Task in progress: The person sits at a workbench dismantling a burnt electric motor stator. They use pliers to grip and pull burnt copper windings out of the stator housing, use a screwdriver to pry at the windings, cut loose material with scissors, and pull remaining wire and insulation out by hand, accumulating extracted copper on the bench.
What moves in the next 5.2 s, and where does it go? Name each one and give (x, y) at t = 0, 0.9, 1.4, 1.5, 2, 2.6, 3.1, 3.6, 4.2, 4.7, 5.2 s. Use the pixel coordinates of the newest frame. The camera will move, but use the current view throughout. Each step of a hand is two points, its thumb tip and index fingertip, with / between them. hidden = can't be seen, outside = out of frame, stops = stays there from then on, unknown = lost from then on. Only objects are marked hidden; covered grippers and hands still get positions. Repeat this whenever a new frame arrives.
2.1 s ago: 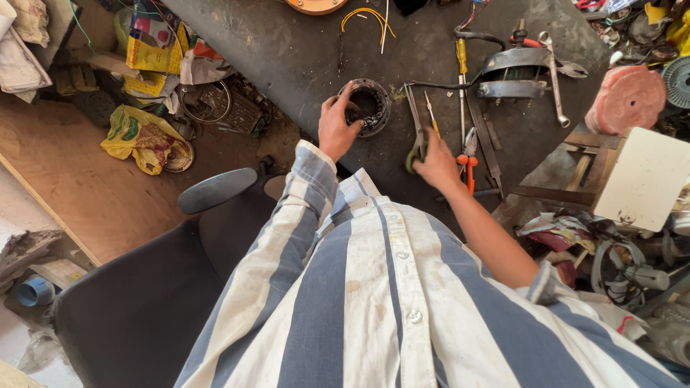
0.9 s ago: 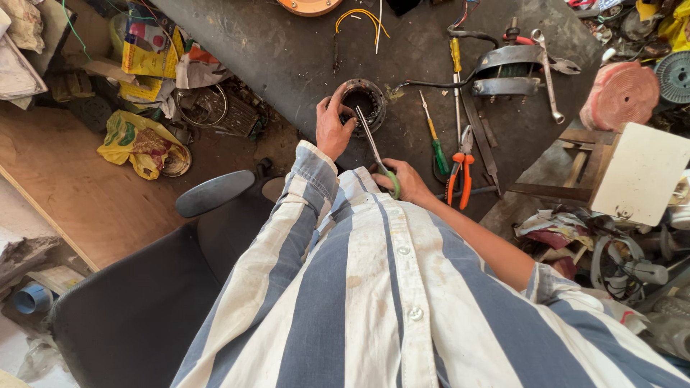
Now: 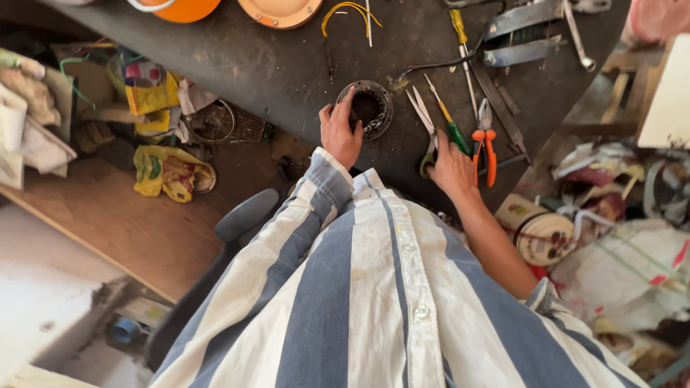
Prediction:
burnt motor stator: (364, 110) (359, 124) (356, 122) (357, 120) (381, 125) (402, 154) (390, 136) (384, 140) (383, 142) (376, 144) (371, 147)
left hand: (361, 122)/(353, 79) (348, 134)/(332, 92) (339, 127)/(325, 88) (338, 130)/(328, 86) (367, 130)/(370, 110) (381, 163)/(402, 157) (370, 145)/(375, 126) (367, 148)/(372, 127) (363, 152)/(371, 124) (369, 151)/(362, 123) (362, 163)/(356, 122)
right hand: (427, 168)/(441, 124) (403, 155)/(417, 135) (404, 164)/(409, 148) (405, 161)/(411, 145) (415, 145)/(421, 134) (389, 148)/(397, 142) (383, 143)/(392, 139) (400, 145)/(404, 144) (398, 151)/(403, 148) (368, 157)/(373, 155) (369, 159)/(373, 157)

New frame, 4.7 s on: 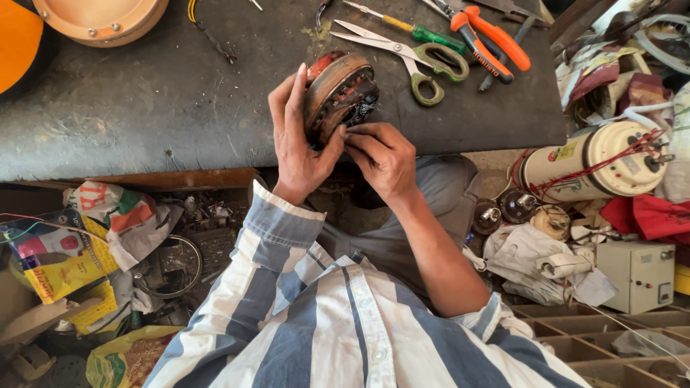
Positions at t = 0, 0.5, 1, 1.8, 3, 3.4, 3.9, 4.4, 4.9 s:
burnt motor stator: (340, 98) (334, 101) (326, 94) (348, 53) (295, 66) (302, 76) (306, 73) (302, 69) (298, 71)
orange-handled pliers: (471, 23) (471, 23) (471, 23) (471, 23) (471, 23) (471, 23) (471, 23) (470, 29) (495, 32)
left hand: (340, 125)/(299, 70) (341, 140)/(290, 72) (328, 127)/(282, 63) (370, 31)/(370, 0) (299, 76)/outside (311, 53)/outside (322, 49)/(329, 3) (310, 76)/(344, 14) (291, 69)/(342, 29)
right hand: (348, 145)/(350, 133) (351, 147)/(353, 138) (339, 169)/(337, 157) (200, 281)/(121, 241) (375, 218)/(360, 204) (364, 186)/(354, 171) (397, 159)/(388, 145) (485, 73)/(508, 33) (514, 79)/(528, 69)

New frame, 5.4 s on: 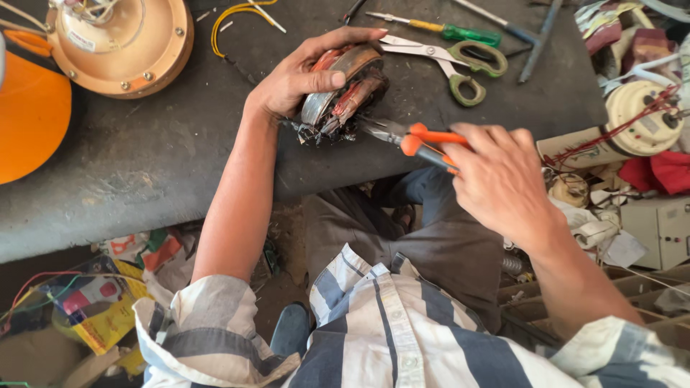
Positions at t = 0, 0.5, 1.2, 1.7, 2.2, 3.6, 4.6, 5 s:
burnt motor stator: (344, 93) (347, 90) (345, 90) (344, 91) (337, 89) (342, 90) (362, 56) (364, 58)
orange-handled pliers: (420, 141) (410, 124) (409, 129) (401, 148) (401, 142) (388, 150) (430, 198) (413, 196)
left hand: (343, 86)/(380, 33) (352, 86)/(385, 34) (344, 86)/(378, 34) (336, 85)/(375, 39) (322, 82)/(364, 40) (330, 81)/(371, 43) (376, 27)/outside (373, 45)/outside
right hand: (462, 172)/(449, 149) (449, 143)/(459, 132) (447, 142)/(441, 125) (417, 180)/(414, 178) (411, 178)/(419, 151) (392, 182)/(386, 177) (450, 235)/(439, 218) (440, 257)/(413, 222)

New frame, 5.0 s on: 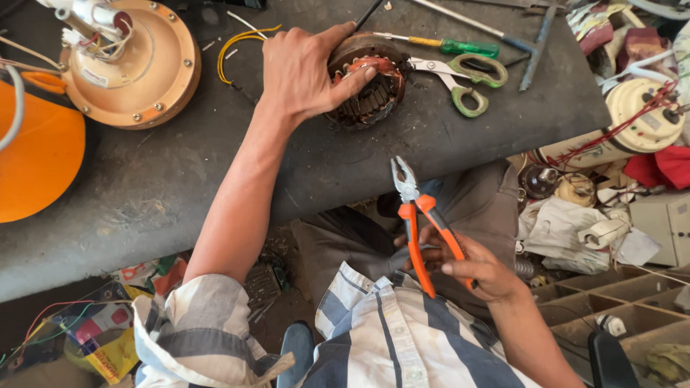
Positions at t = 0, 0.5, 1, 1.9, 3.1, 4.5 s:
burnt motor stator: (364, 82) (362, 88) (364, 91) (360, 86) (361, 93) (354, 98)
orange-handled pliers: (419, 213) (375, 159) (377, 164) (381, 172) (382, 178) (427, 150)
left hand: (373, 70)/(349, 20) (366, 89)/(352, 26) (367, 101)/(367, 36) (360, 93)/(358, 34) (362, 107)/(363, 41) (345, 98)/(360, 35)
right hand: (449, 272)/(419, 237) (408, 211)/(384, 189) (403, 213)/(383, 192) (398, 222)/(378, 190) (402, 221)/(394, 207) (454, 195)/(421, 173)

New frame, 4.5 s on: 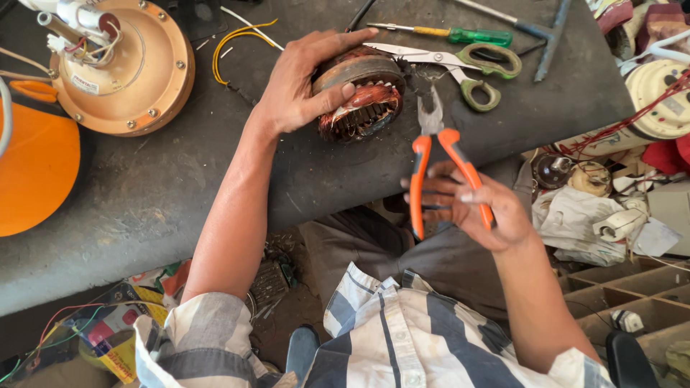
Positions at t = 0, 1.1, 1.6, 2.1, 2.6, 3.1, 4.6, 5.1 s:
orange-handled pliers: (438, 147) (374, 148) (378, 152) (383, 165) (385, 171) (378, 166) (377, 179) (378, 183)
left hand: (349, 96)/(364, 26) (356, 99)/(367, 39) (361, 87)/(368, 38) (359, 86)/(369, 39) (344, 100)/(365, 61) (356, 98)/(369, 57) stops
right hand: (467, 195)/(431, 171) (420, 177)/(373, 166) (413, 187)/(390, 180) (405, 219)/(387, 199) (434, 212)/(398, 200) (407, 210)/(387, 198) (393, 222)/(379, 212) (391, 230)/(381, 211)

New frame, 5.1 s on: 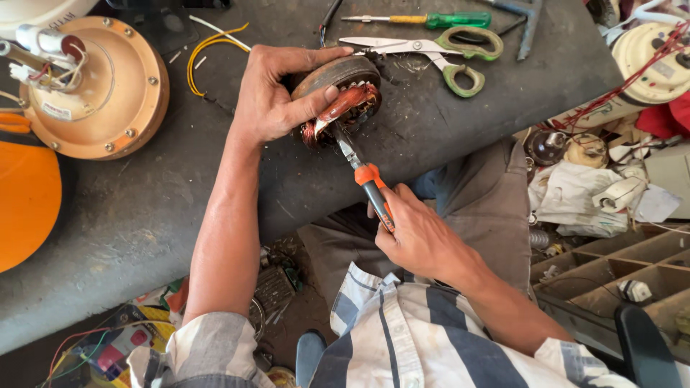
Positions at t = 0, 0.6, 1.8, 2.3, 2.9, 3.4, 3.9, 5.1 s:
orange-handled pliers: (369, 180) (367, 179) (371, 182) (364, 180) (372, 178) (378, 178) (382, 174) (348, 158)
left hand: (335, 95)/(342, 49) (333, 96)/(342, 55) (324, 99)/(338, 55) (326, 100)/(341, 55) (326, 87)/(333, 49) (332, 92)/(342, 53) (334, 89)/(344, 48) (337, 76)/(342, 39)
right hand: (386, 226)/(375, 208) (401, 215)/(365, 202) (408, 216)/(376, 213) (398, 217)/(375, 211) (386, 226)/(383, 189) (398, 231)/(386, 219) (429, 226)/(381, 201) (391, 192)/(340, 169)

